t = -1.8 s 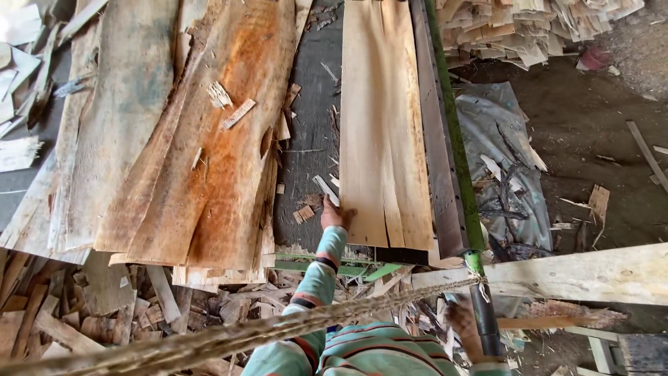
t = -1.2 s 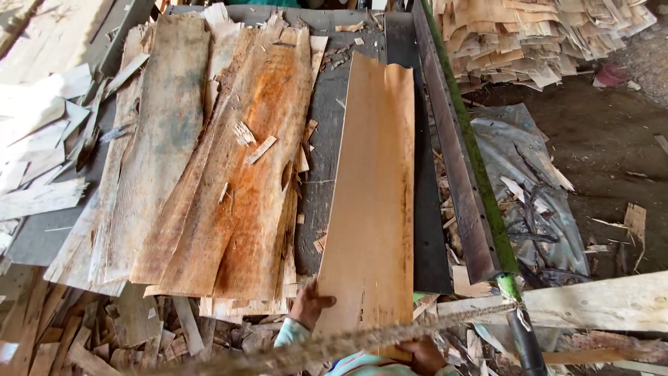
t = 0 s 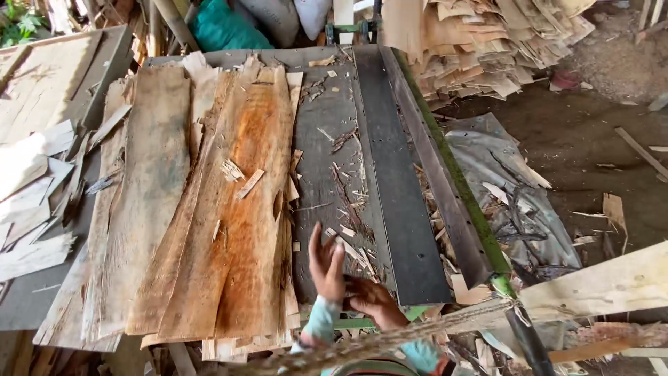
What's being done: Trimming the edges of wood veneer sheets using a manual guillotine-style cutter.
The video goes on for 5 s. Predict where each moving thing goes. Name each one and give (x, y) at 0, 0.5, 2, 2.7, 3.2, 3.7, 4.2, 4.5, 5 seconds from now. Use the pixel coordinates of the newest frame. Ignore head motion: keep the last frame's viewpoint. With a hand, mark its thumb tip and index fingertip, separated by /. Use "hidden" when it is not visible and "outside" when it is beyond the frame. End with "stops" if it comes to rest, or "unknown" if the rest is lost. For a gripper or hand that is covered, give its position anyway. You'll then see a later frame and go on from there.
orange veneer sheet with split end: (242, 178) (242, 178) (221, 189) (223, 190) (250, 186) (256, 183) stops
wide orange-brown veneer sheet: (172, 245) (172, 245) (115, 287) (87, 285) (113, 268) (112, 272) (92, 252) stops
grey-stained veneer sheet: (151, 172) (151, 172) (151, 172) (151, 172) (151, 172) (151, 172) (147, 212) (131, 201) (134, 168)
left hand: (337, 246)/(315, 225) (333, 327)/(323, 314) (198, 324)/(195, 323) (181, 325)/(161, 335) (222, 314)/(204, 303) (197, 292)/(192, 293) (169, 282)/(145, 304) (137, 283)/(131, 291) (155, 243)/(152, 242)
right hand: (354, 296)/(347, 274) (381, 349)/(373, 343) (278, 312)/(299, 289) (292, 295)/(298, 285) (298, 326)/(297, 289) (293, 328)/(294, 292) (296, 325)/(298, 291) (298, 323)/(301, 291) (287, 316)/(299, 290)

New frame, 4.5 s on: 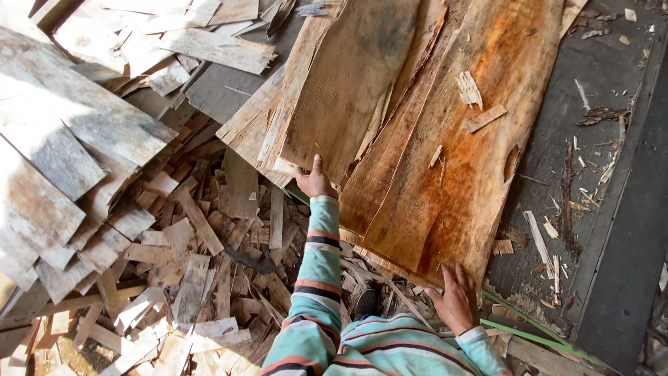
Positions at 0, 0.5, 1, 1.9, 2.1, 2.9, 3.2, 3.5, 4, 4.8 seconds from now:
orange veneer sheet with split end: (470, 125) (470, 125) (470, 125) (470, 125) (470, 125) (470, 125) (474, 139) (492, 129) (598, 179) (575, 187)
wide orange-brown veneer sheet: (381, 162) (381, 162) (381, 162) (381, 162) (381, 162) (381, 162) (381, 162) (381, 162) (381, 162) (451, 150)
grey-stained veneer sheet: (350, 68) (402, 43) (455, 76) (471, 83) (449, 86) (356, 69) (366, 62) stops
left hand: (317, 156)/(301, 156) (389, 147)/(384, 142) (429, 213)/(432, 192) (393, 190)/(385, 172) (391, 190)/(386, 171) (345, 163)/(370, 160) (398, 190)/(392, 186) (441, 205)/(439, 205) (488, 294)/(488, 253) (478, 279)/(483, 256)
right hand: (428, 288)/(446, 263) (434, 282)/(448, 263) (463, 191)/(456, 189) (493, 188)/(507, 185) (448, 188)/(468, 183) (390, 271)/(403, 229) (390, 271)/(409, 231) (436, 265)/(448, 243) (572, 322)/(572, 313) (531, 313)/(530, 308)

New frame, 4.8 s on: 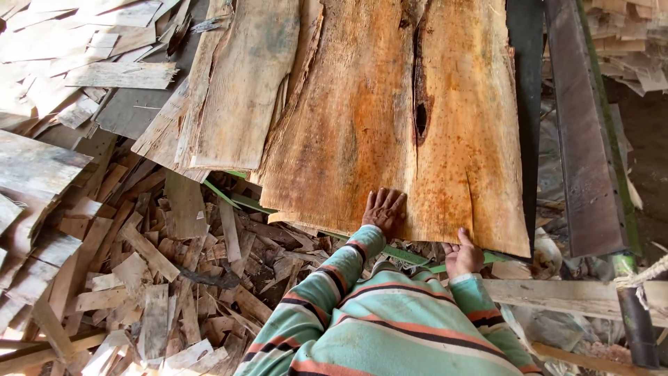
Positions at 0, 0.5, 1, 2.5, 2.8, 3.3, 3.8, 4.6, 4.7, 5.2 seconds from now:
orange veneer sheet with split end: (467, 110) (493, 119) (509, 106) (593, 94) (596, 96) (653, 84) (657, 100) (639, 128) (656, 129) outside
wide orange-brown veneer sheet: (350, 110) (369, 96) (367, 88) (377, 92) stops
left hand: (404, 213)/(404, 192) (406, 212)/(407, 189) (407, 179)/(404, 158) (408, 157)/(407, 148) (401, 160)/(403, 144) (471, 177)/(464, 167) (443, 178)/(437, 161) (435, 244)/(439, 225) (432, 243)/(437, 229) (432, 242)/(435, 233)
right hand: (463, 229)/(462, 226) (462, 230)/(462, 228) (473, 234)/(485, 228) (509, 205)/(529, 205) (519, 214)/(544, 210) (500, 220)/(516, 203) (527, 218)/(544, 205) (530, 210)/(539, 191) (537, 207)/(549, 189) (560, 221)/(564, 197)

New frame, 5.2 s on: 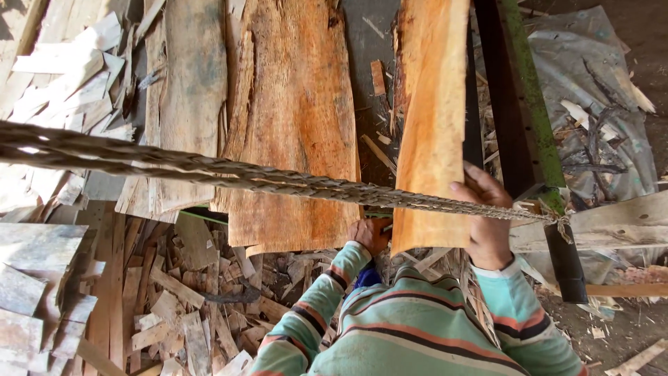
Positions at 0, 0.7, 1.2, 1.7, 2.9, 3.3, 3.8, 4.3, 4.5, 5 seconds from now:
green cutter blade arm with black handle: (520, 104) (520, 104) (520, 104) (520, 104) (520, 104) (520, 104) (514, 118) (509, 107) (504, 102) (497, 113)
orange veneer sheet with split end: (433, 115) (458, 158) (463, 149) (439, 131) (402, 115) (406, 122) (415, 129) (428, 113) (427, 116) (419, 116)
left hand: (391, 232)/(394, 222) (377, 215)/(365, 200) (374, 214)/(367, 203) (382, 245)/(375, 239) (348, 221)/(368, 221) (341, 226)/(353, 231) (359, 229)/(369, 225) (397, 208)/(394, 190) (397, 221)/(391, 203) (388, 193)/(382, 175)
right hand: (454, 191)/(458, 167) (393, 239)/(391, 226) (385, 261)/(391, 263) (494, 286)/(520, 276) (359, 287)/(359, 250) (468, 274)/(466, 265) (563, 265)/(536, 258) (537, 265)/(543, 252) (532, 264)/(537, 251) (529, 265)/(535, 250)

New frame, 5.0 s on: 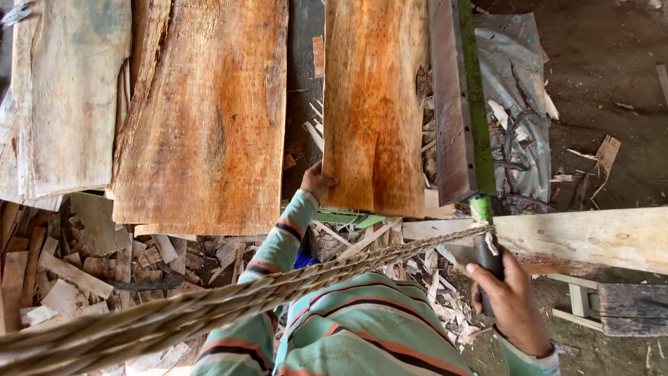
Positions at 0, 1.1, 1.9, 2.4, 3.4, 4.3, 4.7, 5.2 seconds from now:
green cutter blade arm with black handle: (461, 110) (468, 109) (474, 96) (473, 83) (472, 108) (469, 99) (467, 103) (469, 95)
orange veneer sheet with split end: (374, 94) (378, 96) (369, 77) (361, 69) (353, 98) (368, 89) (369, 100) (374, 97)
left hand: (336, 177)/(331, 157) (341, 165)/(336, 146) (330, 166)/(332, 150) (310, 182)/(312, 162) (277, 217)/(283, 206) (329, 188)/(330, 171) (318, 198)/(321, 186) (338, 195)/(337, 178)
right hand: (472, 268)/(477, 251) (469, 262)/(479, 251) (463, 262)/(473, 258) (468, 257)/(488, 249) (465, 251)/(477, 240) (463, 250)/(473, 238) (465, 253)/(473, 242) (486, 253)/(491, 235)

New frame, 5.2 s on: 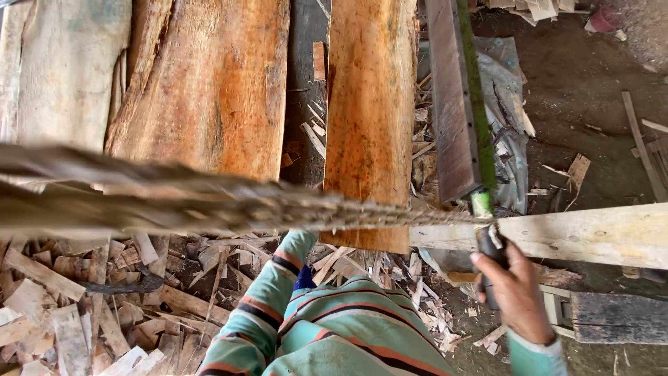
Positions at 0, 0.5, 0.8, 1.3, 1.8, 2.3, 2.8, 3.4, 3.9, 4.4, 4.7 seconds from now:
green cutter blade arm with black handle: (461, 104) (439, 120) (446, 117) (433, 118) (451, 133) (471, 164) stops
orange veneer sheet with split end: (371, 110) (371, 115) (368, 115) (371, 100) (373, 104) (353, 140) (355, 140) (352, 152) (349, 145) (365, 92) (356, 119)
left hand: (332, 201)/(331, 185) (340, 182)/(336, 162) (341, 176)/(335, 158) (341, 171)/(336, 151) (339, 160)/(334, 143) (306, 217)/(305, 202) (345, 214)/(325, 183) (397, 201)/(386, 171) (393, 199)/(384, 172) (391, 203)/(373, 165) (385, 212)/(377, 178)
right hand: (473, 257)/(478, 241) (442, 257)/(451, 245) (452, 258)/(463, 251) (416, 265)/(427, 259) (442, 273)/(450, 267) (444, 276)/(434, 270) (391, 225)/(392, 229) (395, 238)/(394, 241) (434, 301)/(435, 295) (374, 263)/(373, 260) (379, 260)/(380, 255)

